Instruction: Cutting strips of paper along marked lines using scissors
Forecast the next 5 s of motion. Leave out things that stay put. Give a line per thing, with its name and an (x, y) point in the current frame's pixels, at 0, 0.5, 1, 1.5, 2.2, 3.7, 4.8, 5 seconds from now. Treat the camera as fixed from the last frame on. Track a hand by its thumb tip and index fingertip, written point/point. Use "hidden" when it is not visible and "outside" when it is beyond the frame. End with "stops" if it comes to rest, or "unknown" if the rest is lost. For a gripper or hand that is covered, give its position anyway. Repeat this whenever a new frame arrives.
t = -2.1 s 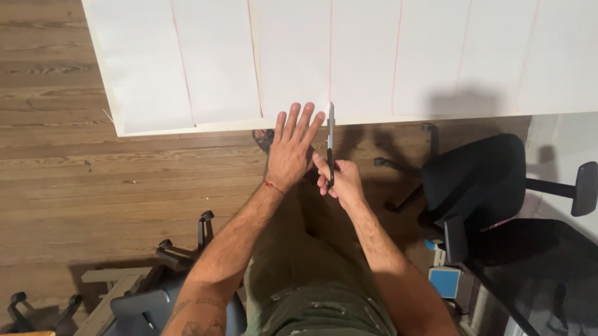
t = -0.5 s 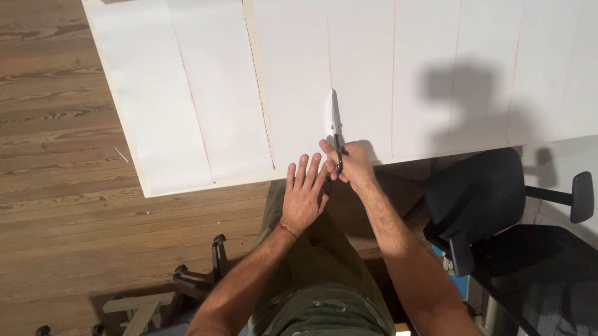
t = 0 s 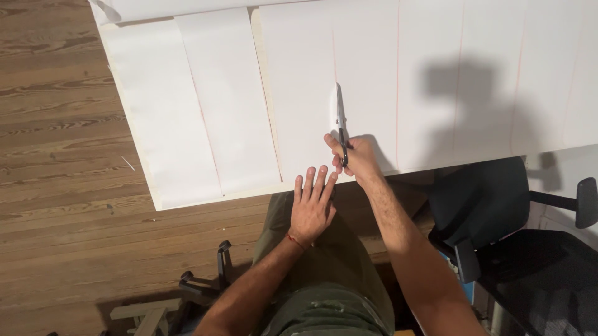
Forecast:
black-handled scissors: (341, 126) (340, 108) (337, 91) (337, 80) (334, 64) (404, 206) (396, 188) (397, 188)
large white paper sheet with red lines: (432, 84) (432, 84) (432, 84) (429, 87) (429, 89) (455, 88) stops
left hand: (330, 202)/(337, 175) (339, 196)/(349, 170) (342, 194)/(351, 170) (344, 198)/(352, 173) (344, 197)/(352, 173) (327, 184)/(344, 167) (331, 179)/(344, 166) (332, 182)/(345, 166)
right hand: (324, 137)/(334, 154) (322, 118)/(333, 137) (321, 102)/(332, 121) (320, 90)/(331, 111) (317, 73)/(328, 97) (398, 217)/(390, 230) (384, 202)/(388, 214) (384, 203)/(388, 215)

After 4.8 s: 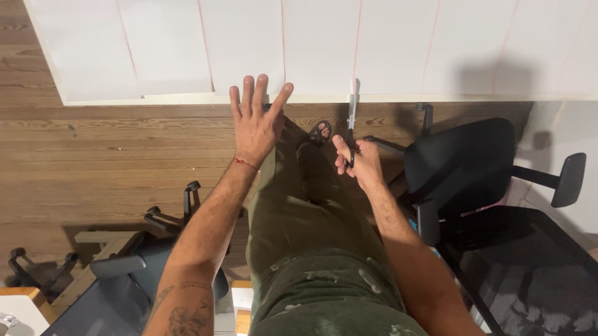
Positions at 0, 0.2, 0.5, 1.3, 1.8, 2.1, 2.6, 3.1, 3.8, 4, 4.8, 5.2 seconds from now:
black-handled scissors: (352, 124) (353, 125) (353, 124) (355, 110) (358, 86) (359, 70) (361, 46) (365, 15) outside outside outside outside
left hand: (281, 106)/(292, 86) (282, 109)/(293, 86) (324, 119)/(343, 86) (342, 126)/(351, 92) (343, 130)/(351, 93) (340, 135)/(350, 96) (340, 134)/(351, 94) (338, 125)/(354, 90) (337, 126)/(353, 89) (336, 125)/(352, 87) (346, 120)/(367, 83) (347, 121)/(368, 83)
right hand: (335, 138)/(339, 154) (335, 139)/(339, 155) (335, 137)/(339, 155) (338, 121)/(342, 140) (338, 98)/(344, 119) (339, 81)/(345, 105) (340, 58)/(347, 84) (342, 28)/(351, 57) outside/(354, 22) outside/(353, 13) outside outside

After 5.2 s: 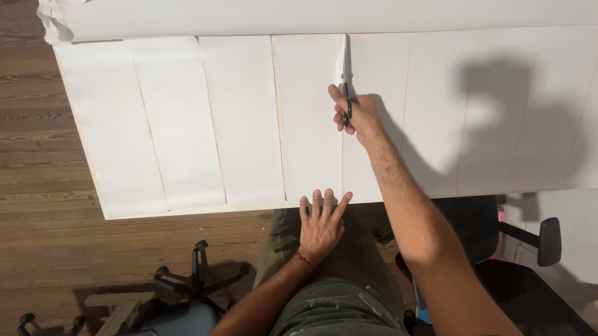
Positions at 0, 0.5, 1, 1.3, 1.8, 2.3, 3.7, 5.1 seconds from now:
black-handled scissors: (346, 80) (347, 71) (400, 232) (400, 229) (397, 213) (397, 213) (404, 192) (411, 130)
left hand: (339, 218)/(353, 196) (340, 220)/(353, 196) (336, 212)/(352, 192) (335, 206)/(353, 191) (332, 202)/(351, 191) (346, 205)/(361, 189) (389, 224)/(395, 197) (386, 226)/(400, 196)
right hand: (330, 88)/(337, 110) (330, 75)/(338, 99) (389, 242)/(380, 250) (391, 237)/(384, 245) (384, 225)/(383, 236) (384, 225)/(385, 236) (390, 201)/(391, 216) (394, 139)/(398, 158)

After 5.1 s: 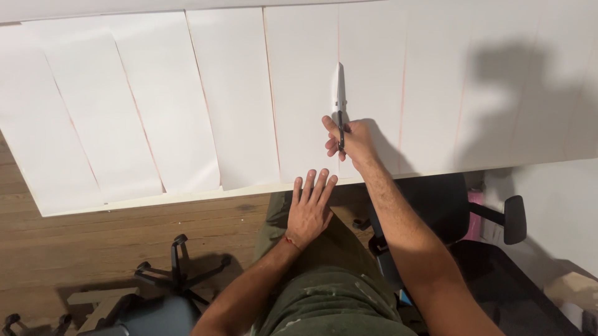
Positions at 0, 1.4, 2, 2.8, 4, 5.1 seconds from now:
black-handled scissors: (340, 107) (338, 43) (353, 118) (399, 189) (400, 185) (400, 183)
left hand: (330, 209)/(336, 178) (325, 205)/(335, 175) (333, 208)/(334, 174) (370, 191)/(384, 165) (370, 189)/(384, 165) (385, 187)/(399, 163)
right hand: (322, 118)/(331, 138) (318, 49)/(329, 75) (340, 132)/(346, 147) (386, 200)/(384, 210) (385, 199)/(388, 212) (385, 197)/(390, 211)

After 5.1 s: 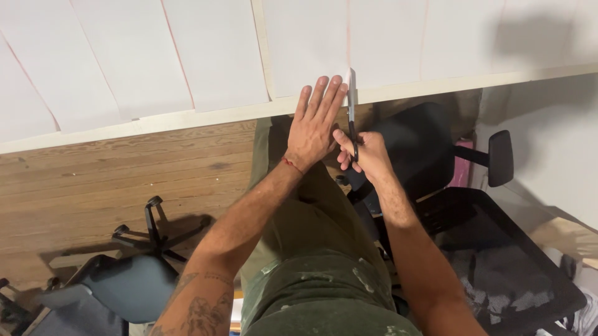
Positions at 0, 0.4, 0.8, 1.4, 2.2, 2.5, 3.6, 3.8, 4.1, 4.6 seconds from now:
black-handled scissors: (351, 115) (353, 102) (353, 84) (353, 41) outside outside outside outside outside outside
left hand: (337, 122)/(347, 86) (346, 124)/(347, 88) (349, 125)/(347, 86) (341, 126)/(345, 87) (335, 124)/(348, 81) (335, 124)/(348, 81) (337, 122)/(349, 79) (337, 123)/(349, 79) (336, 122)/(346, 84) (336, 133)/(346, 92)
right hand: (333, 132)/(341, 150) (334, 118)/(342, 139) (332, 99)/(343, 123) (330, 54)/(341, 85) outside/(343, 27) outside/(344, 9) outside outside outside outside

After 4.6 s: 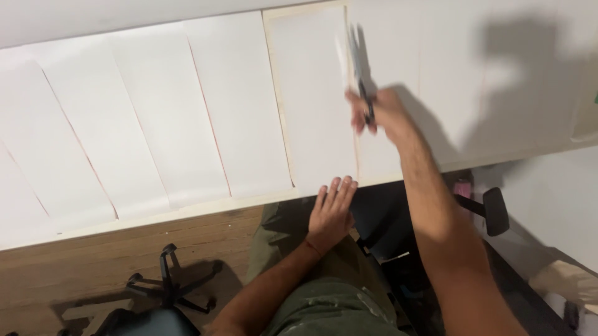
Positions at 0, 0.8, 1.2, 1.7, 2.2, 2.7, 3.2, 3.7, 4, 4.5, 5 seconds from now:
black-handled scissors: (362, 82) (455, 238) (426, 234) (376, 228) (368, 206) (368, 206) (368, 210) (372, 209) (371, 205) (372, 191) (372, 172)
large white paper sheet with red lines: (458, 80) (475, 94) (440, 114) (406, 142) (404, 146) (402, 137) (406, 127) stops
left hand: (348, 212)/(356, 184) (371, 166)/(377, 162) (331, 180)/(345, 169) (334, 205)/(332, 208) (355, 186)/(351, 189) (353, 183)/(348, 187) (356, 192)/(342, 177) (371, 197)/(353, 156) (370, 195)/(348, 153) (369, 194)/(347, 150) (367, 190)/(346, 149)
right hand: (346, 97)/(356, 118) (431, 248)/(429, 247) (414, 248)/(404, 241) (368, 241)/(361, 246) (356, 221)/(358, 229) (355, 220)/(359, 229) (356, 223)/(363, 235) (358, 222)/(364, 235) (359, 217)/(365, 230) (358, 202)/(365, 217) (356, 182)/(364, 197)

